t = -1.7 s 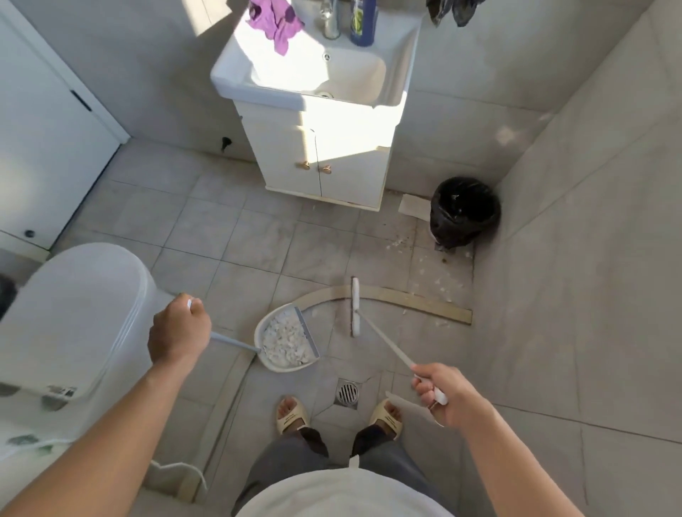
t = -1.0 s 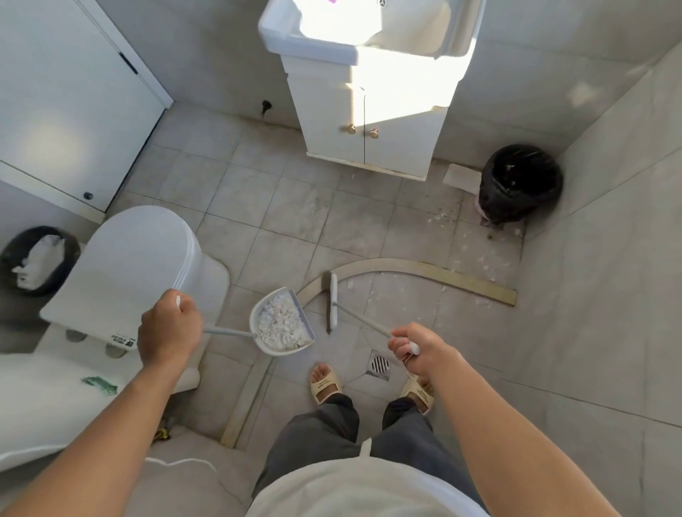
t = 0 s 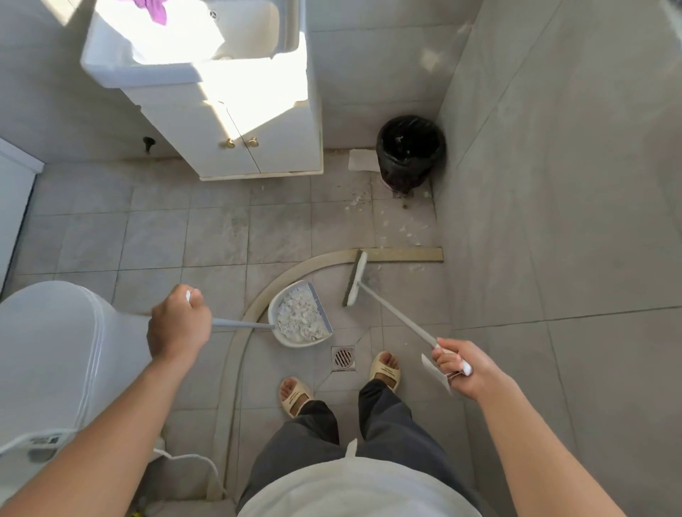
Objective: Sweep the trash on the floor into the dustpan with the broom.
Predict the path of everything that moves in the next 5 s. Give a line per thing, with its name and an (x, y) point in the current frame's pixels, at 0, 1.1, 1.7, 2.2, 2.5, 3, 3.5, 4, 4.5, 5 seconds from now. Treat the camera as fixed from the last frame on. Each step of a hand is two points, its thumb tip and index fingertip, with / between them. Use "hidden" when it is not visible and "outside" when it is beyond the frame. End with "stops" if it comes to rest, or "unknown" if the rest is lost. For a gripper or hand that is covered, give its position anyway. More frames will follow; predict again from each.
white long-handled broom: (377, 297) (441, 295) (420, 295) (444, 323) (456, 364) (417, 348) (426, 306) (397, 299) (373, 310) (358, 317)
long-handled dustpan: (298, 316) (351, 304) (340, 297) (317, 301) (326, 301) (339, 304) (328, 297) (317, 288) (314, 290) (308, 293)
left hand: (190, 294)/(194, 306) (260, 268)/(261, 281) (253, 262)/(255, 272) (264, 240)/(264, 250) (282, 231)/(283, 240) (293, 233)/(292, 241) (273, 241)/(272, 247) (283, 233)/(284, 240) stops
right hand: (435, 343)/(436, 345) (479, 365)/(478, 357) (482, 363)/(470, 356) (477, 406)/(478, 396) (468, 424)/(464, 422) (428, 414)/(428, 407) (431, 362)/(427, 357) (422, 394)/(425, 385) (401, 382)/(399, 377) (388, 385)/(385, 381)

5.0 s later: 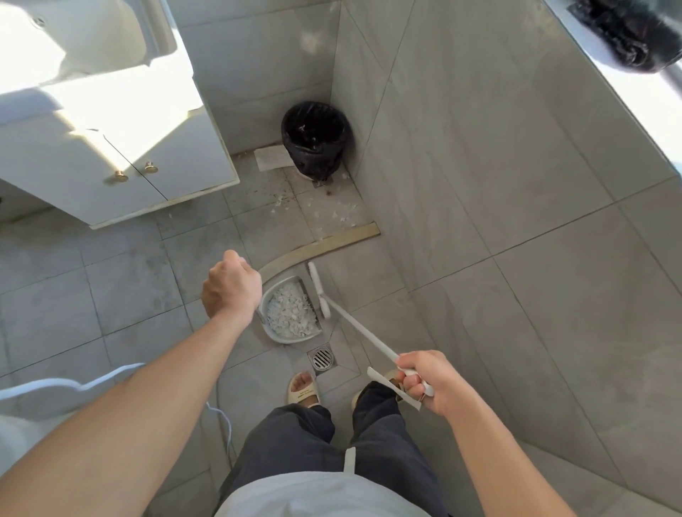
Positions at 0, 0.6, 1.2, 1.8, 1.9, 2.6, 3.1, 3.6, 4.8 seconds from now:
white long-handled broom: (346, 316) (344, 316) (314, 326) (317, 324) (310, 317) (312, 312) (376, 251) (414, 208) (284, 168)
long-handled dustpan: (289, 311) (282, 316) (260, 323) (245, 321) (242, 321) (240, 326) (287, 302) (311, 225) (196, 184)
left hand: (235, 261)/(239, 266) (220, 268)/(224, 274) (175, 290)/(181, 299) (176, 279)/(184, 286) (178, 279)/(186, 285) (181, 288)/(190, 296) (196, 270)/(201, 285) (185, 195)/(197, 211) (73, 168)/(90, 181)
right hand: (400, 367)/(396, 365) (400, 368)/(393, 370) (373, 359)/(370, 362) (363, 361)/(358, 364) (376, 354)/(373, 358) (383, 342)/(381, 348) (423, 278)/(422, 282) (450, 238)/(449, 242) (339, 200)/(341, 192)

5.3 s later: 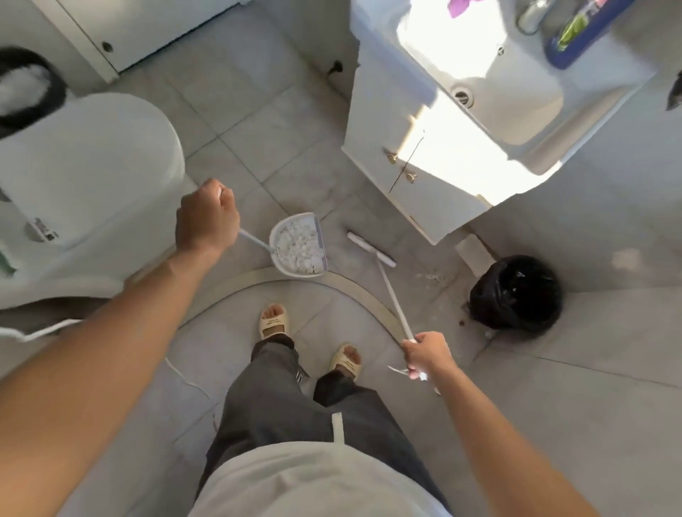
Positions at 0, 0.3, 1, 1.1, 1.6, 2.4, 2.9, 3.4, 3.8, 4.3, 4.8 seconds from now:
white long-handled broom: (385, 279) (340, 275) (305, 188) (312, 180) (338, 205) (432, 288) (425, 243) (460, 315) (501, 297) (496, 304) (425, 263)
long-handled dustpan: (297, 246) (230, 226) (185, 197) (187, 194) (212, 189) (329, 226) (386, 251) (380, 253) (429, 269) (433, 274) (370, 216)
left hand: (221, 189)/(222, 204) (172, 175)/(178, 188) (152, 136)/(158, 145) (154, 133)/(161, 142) (179, 134)/(185, 145) (291, 159)/(287, 170) (297, 177)/(295, 182) (339, 175)/(332, 184) (373, 178)/(365, 183) (386, 171)/(377, 181) (345, 126)/(337, 141)
right hand: (405, 347)/(406, 353) (361, 349)/(367, 354) (329, 248)/(325, 252) (329, 230)/(327, 239) (353, 265)/(350, 265) (444, 367)/(443, 374) (428, 297)/(431, 310) (499, 389)/(494, 392) (507, 367)/(503, 376) (509, 393)/(503, 407) (428, 323)/(426, 330)

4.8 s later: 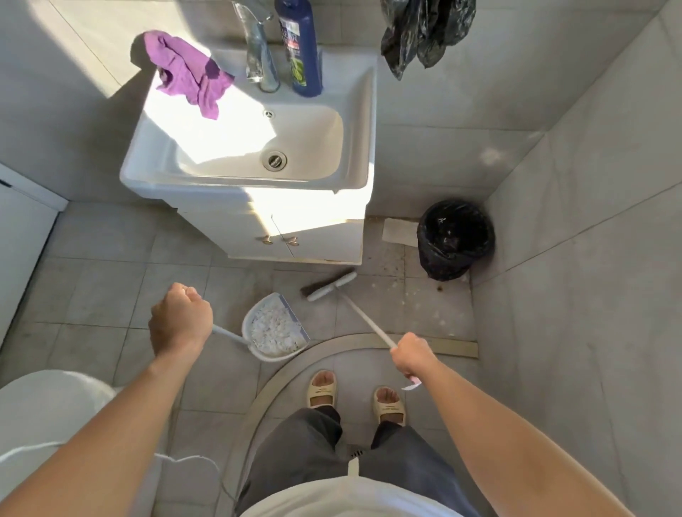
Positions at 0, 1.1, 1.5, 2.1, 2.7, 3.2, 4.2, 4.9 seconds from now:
white long-handled broom: (355, 307) (425, 312) (417, 255) (457, 314) (493, 304) (509, 311) (509, 327) (490, 324)
long-handled dustpan: (274, 328) (354, 301) (356, 286) (363, 285) (405, 295) (402, 295) (410, 294) (373, 289)
left hand: (187, 290)/(195, 301) (279, 250)/(281, 260) (287, 239)/(286, 250) (305, 234)/(304, 241) (336, 240)/(329, 250) (342, 245)/(334, 254) (349, 240)/(343, 246) (328, 232)/(322, 235)
right hand: (397, 352)/(402, 357) (457, 360)/(450, 368) (448, 304)/(446, 314) (522, 366)/(524, 381) (543, 362)/(542, 370) (572, 381)/(567, 386) (553, 401)/(547, 408) (517, 388)/(510, 388)

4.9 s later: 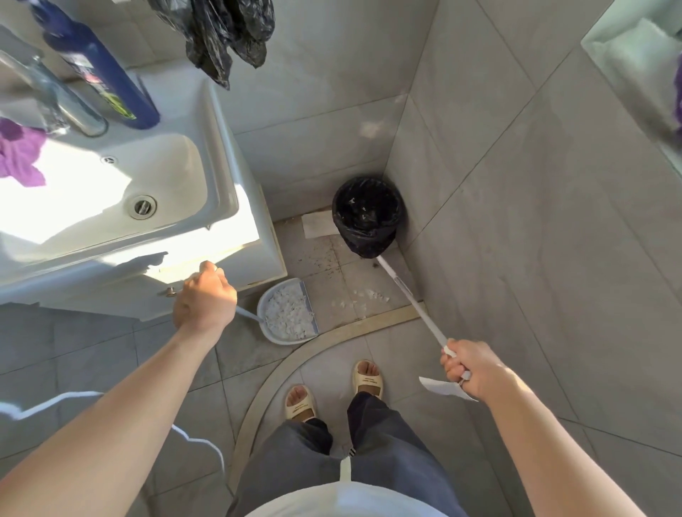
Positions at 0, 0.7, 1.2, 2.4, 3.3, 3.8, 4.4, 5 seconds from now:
white long-handled broom: (410, 297) (339, 310) (318, 309) (333, 320) (398, 302) (364, 326) (324, 322) (301, 325)
long-handled dustpan: (287, 312) (245, 314) (236, 318) (255, 324) (287, 322) (278, 325) (250, 327) (235, 324)
left hand: (215, 274)/(212, 278) (195, 273)/(195, 279) (197, 273)/(197, 276) (184, 289)/(190, 295) (191, 298)/(192, 310) (201, 291)/(203, 301) (188, 288)/(192, 290) (180, 280)/(188, 284)
right hand: (449, 349)/(444, 351) (381, 362)/(373, 366) (371, 358)/(359, 367) (393, 355)/(382, 368) (461, 334)/(457, 344) (415, 355)/(410, 367) (377, 341)/(369, 353) (351, 343)/(339, 354)

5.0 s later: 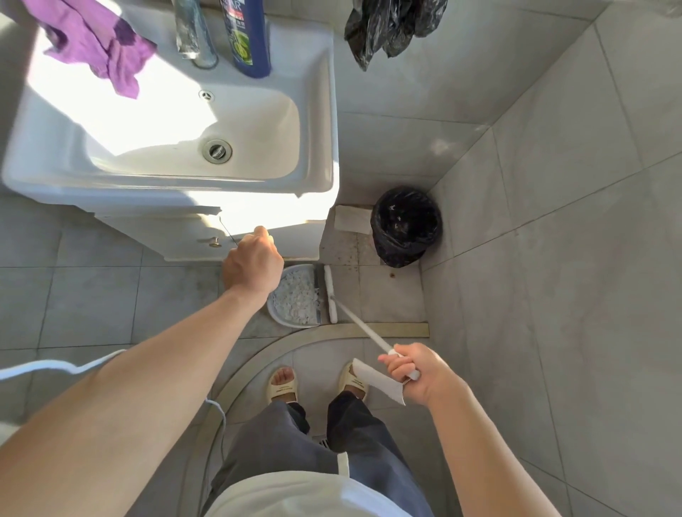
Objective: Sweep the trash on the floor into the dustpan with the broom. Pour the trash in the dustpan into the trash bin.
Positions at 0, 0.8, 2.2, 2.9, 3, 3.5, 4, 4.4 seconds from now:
white long-handled broom: (352, 316) (342, 319) (283, 328) (295, 335) (303, 330) (381, 337) (424, 357) (485, 374)
long-handled dustpan: (294, 296) (281, 303) (217, 327) (224, 326) (225, 326) (247, 334) (349, 336) (427, 345)
left hand: (258, 238)/(260, 243) (240, 247)/(243, 252) (152, 274)/(162, 284) (162, 271)/(171, 279) (167, 271)/(173, 280) (200, 273)/(205, 284) (294, 257)/(293, 264) (387, 236)/(377, 244)
right hand: (396, 348)/(384, 355) (412, 363)/(397, 374) (352, 348)/(342, 364) (366, 361)/(351, 375) (385, 367)/(370, 380) (422, 370)/(414, 381) (480, 390)/(475, 400) (541, 407)/(526, 396)

